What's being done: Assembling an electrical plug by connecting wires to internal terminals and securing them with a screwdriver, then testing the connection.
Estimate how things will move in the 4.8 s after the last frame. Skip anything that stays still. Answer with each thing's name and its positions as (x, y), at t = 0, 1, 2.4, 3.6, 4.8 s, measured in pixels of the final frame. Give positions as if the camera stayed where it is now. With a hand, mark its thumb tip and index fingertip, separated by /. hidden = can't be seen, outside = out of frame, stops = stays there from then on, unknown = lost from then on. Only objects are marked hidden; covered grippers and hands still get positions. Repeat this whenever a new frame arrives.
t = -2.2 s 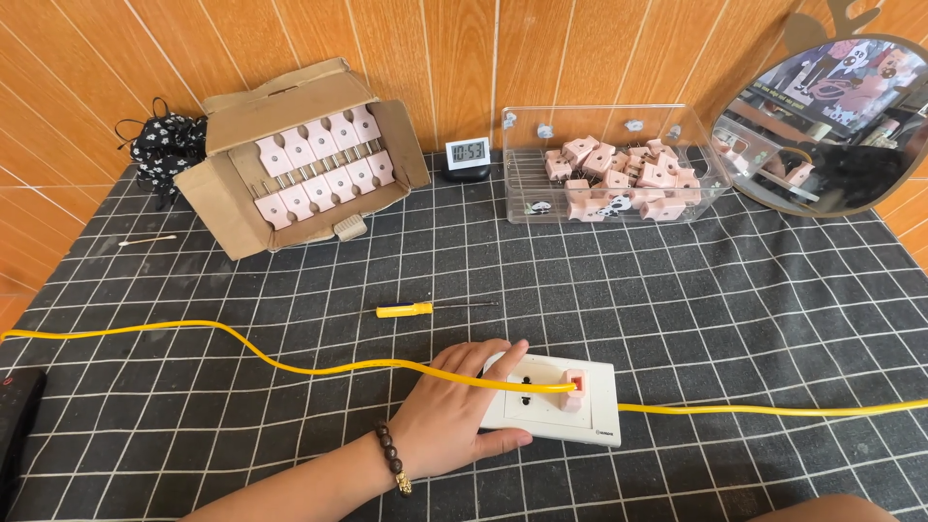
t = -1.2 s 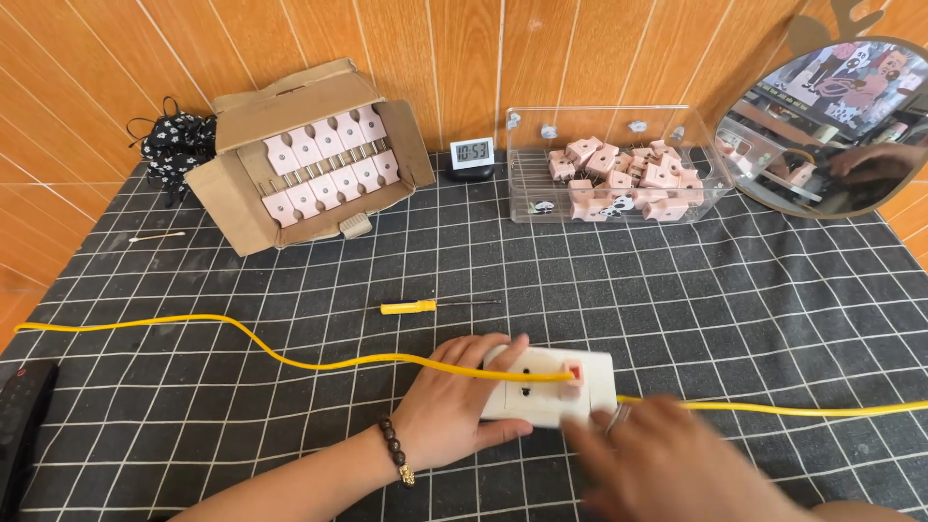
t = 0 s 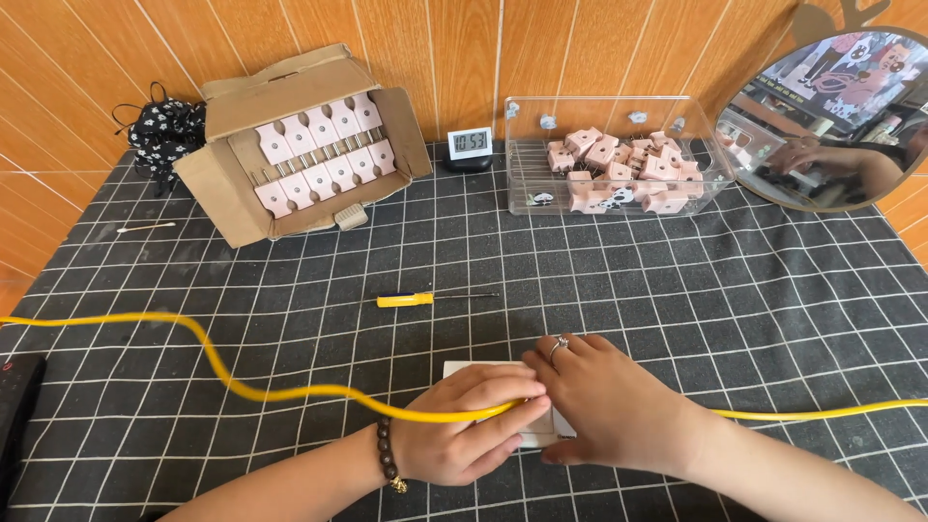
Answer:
white power socket block: (508, 403) (646, 266) (715, 255) stops
yellow plug cable: (246, 391) (250, 339) (272, 297) (289, 334) (286, 323)
yellow socket cord: (805, 416) (876, 385) (835, 353) stops
yellow-handled screwdriver: (428, 297) (428, 297) (428, 297) (464, 322) (468, 315)
pink plug shell half: hidden (518, 371) (553, 289) (545, 302) (549, 296)
pink plug shell half: hidden (515, 364) (546, 284) (540, 301) (539, 296)
metal plug prong: hidden hidden (559, 256) (528, 271) (538, 264)
metal plug prong: hidden hidden (568, 258) (540, 268) (546, 263)
left hand: (516, 435)/(542, 404) (484, 385)/(510, 380) (478, 358)/(493, 347) (450, 326)/(473, 316) (453, 323)/(472, 306)
right hand: (545, 463)/(529, 366) (618, 299)/(689, 257) (561, 277)/(536, 278) (553, 282)/(513, 291) (545, 283)/(521, 278)

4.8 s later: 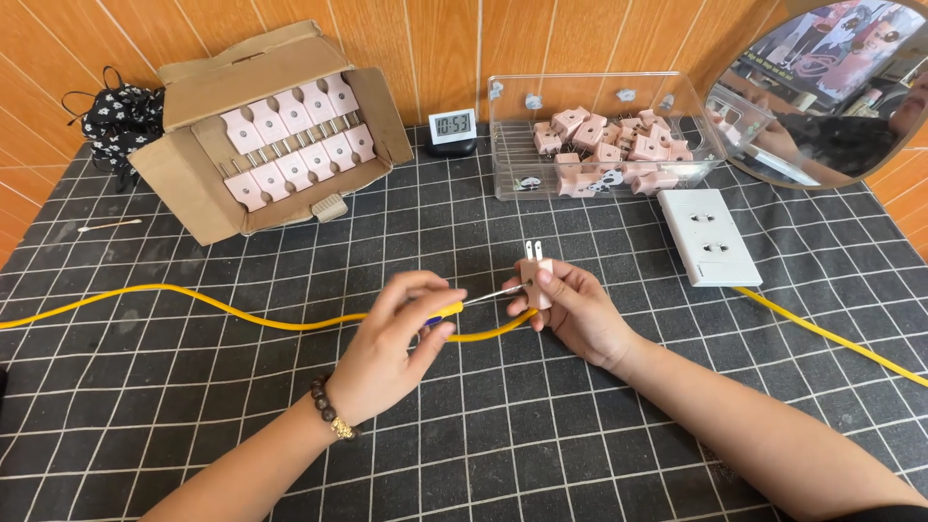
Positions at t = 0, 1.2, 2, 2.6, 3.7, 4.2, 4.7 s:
yellow plug cable: (264, 322) (261, 310) (259, 309) stops
pink plug shell half: (541, 284) (538, 289) (536, 291) (537, 294) (539, 294) (541, 292) (550, 302)
pink plug shell half: (531, 284) (526, 288) (526, 291) (527, 294) (528, 294) (529, 292) (561, 280)
metal plug prong: (529, 251) (527, 255) (526, 257) (526, 260) (529, 260) (531, 259) (551, 261)
metal plug prong: (538, 249) (533, 256) (532, 260) (532, 263) (533, 262) (535, 260) (557, 260)
left hand: (442, 317)/(461, 298) (438, 310)/(454, 288) (435, 306)/(451, 290) (439, 310)/(446, 295) (441, 311)/(449, 294) (440, 311)/(453, 292) (433, 310)/(442, 294)
right hand: (537, 271)/(512, 266) (526, 282)/(511, 267) (522, 286)/(514, 274) (520, 289)/(518, 278) (520, 286)/(521, 277) (521, 282)/(521, 274) (532, 265)/(521, 265)

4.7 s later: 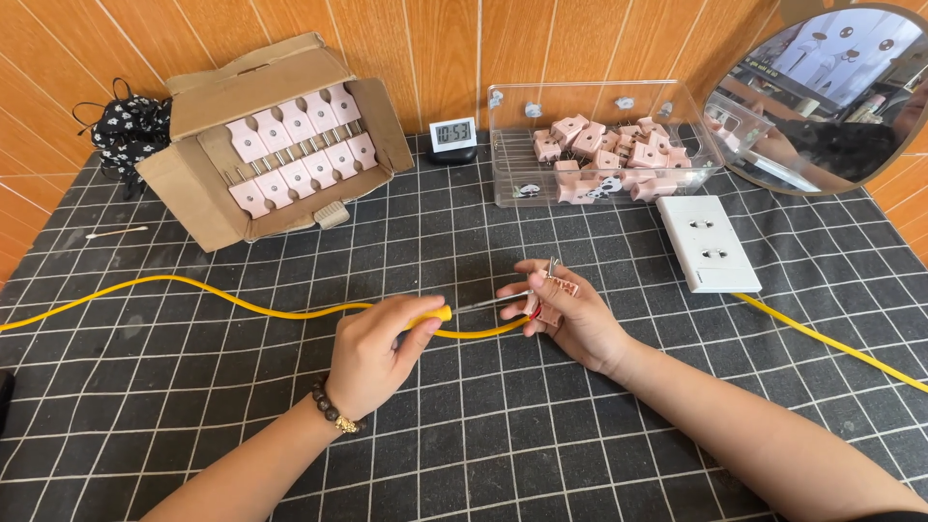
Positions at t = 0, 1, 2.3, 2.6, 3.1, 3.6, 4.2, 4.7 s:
yellow-handled screwdriver: (445, 313) (445, 385) (441, 371) (442, 377) (442, 308) stops
pink plug shell half: (550, 309) (540, 301) (591, 259) stops
pink plug shell half: (560, 287) (580, 278) (557, 251) (564, 256) stops
metal plug prong: (550, 268) hidden (523, 262) (528, 257) (539, 261) (519, 267) (527, 285) (530, 282)
metal plug prong: (555, 267) hidden (527, 258) (531, 262) (547, 255) (536, 276) (521, 278) (524, 279)
left hand: (432, 317)/(442, 301) (458, 356)/(458, 344) (452, 341)/(451, 328) (458, 347)/(457, 336) (447, 319)/(441, 291) (434, 316)/(448, 297) stops
right hand: (531, 272)/(520, 272) (538, 269)/(547, 246) (523, 286)/(535, 248) (546, 281)/(520, 285) (544, 269)/(545, 251) (539, 277)/(536, 276) (534, 281)/(527, 281) (533, 278)/(527, 279)

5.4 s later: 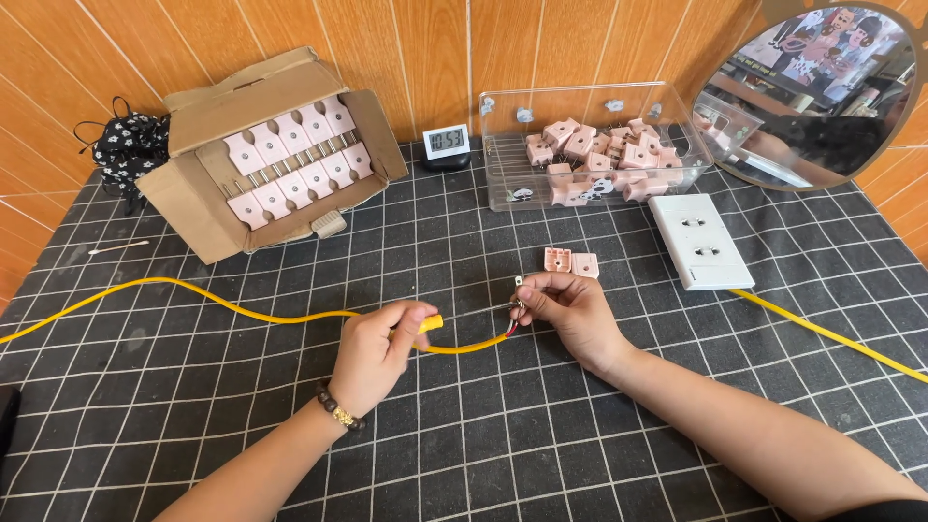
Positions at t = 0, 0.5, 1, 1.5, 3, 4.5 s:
yellow-handled screwdriver: (436, 320) (434, 312) (462, 367) (462, 370) (442, 314) (454, 359)
metal plug prong: (518, 291) (522, 287) (519, 293) (490, 290) stops
left hand: (427, 315)/(437, 307) (427, 316)/(435, 307) (446, 361)/(454, 347) (459, 357)/(461, 345) (428, 323)/(447, 316) (454, 356)/(457, 332)
right hand: (518, 290)/(514, 291) (519, 282)/(515, 281) (525, 279)/(520, 276) (531, 276)/(515, 267) (528, 285)/(519, 289) (525, 280)/(518, 282)

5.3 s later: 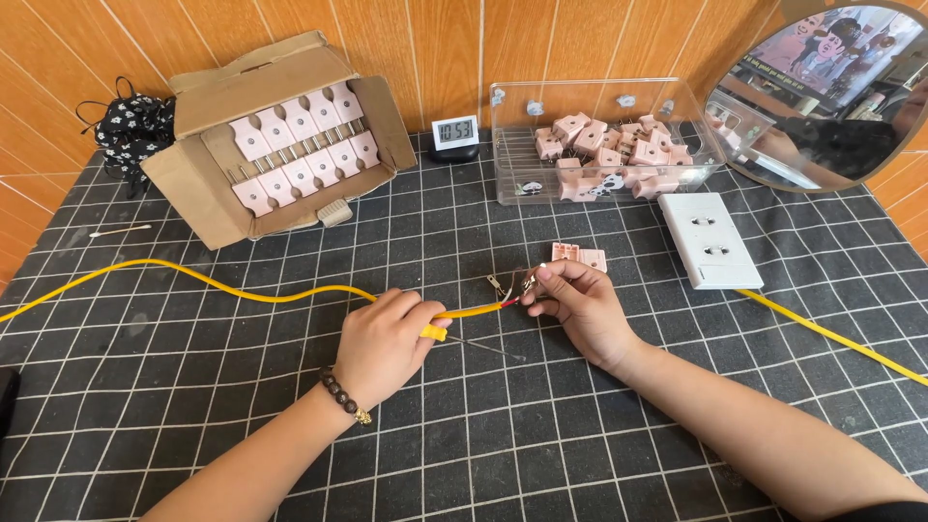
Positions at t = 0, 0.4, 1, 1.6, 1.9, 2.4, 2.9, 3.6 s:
yellow plug cable: (252, 296) (253, 313) (228, 249) stops
yellow-handled screwdriver: (439, 334) (446, 358) (457, 430) (451, 388) (446, 390) (438, 398) (449, 399) (452, 301)
pink plug shell half: (593, 261) (593, 261) (593, 261) (594, 262) (564, 227) (502, 344) (506, 346) (539, 294)
metal plug prong: (529, 283) (530, 284) (513, 314) (495, 347) (496, 346) (492, 350) (494, 348) (521, 285)
left hand: (440, 323)/(438, 314) (454, 334)/(452, 326) (487, 381)/(502, 354) (473, 351)/(479, 341) (479, 351)/(483, 338) (474, 353)/(488, 339) (467, 349)/(484, 341) (452, 318)/(446, 285)
right hand: (541, 267)/(531, 277) (538, 271)/(534, 278) (501, 368)/(483, 354) (585, 287)/(591, 243) (578, 256)/(560, 222) (494, 366)/(483, 362) (491, 365)/(483, 359) (526, 303)/(520, 289)

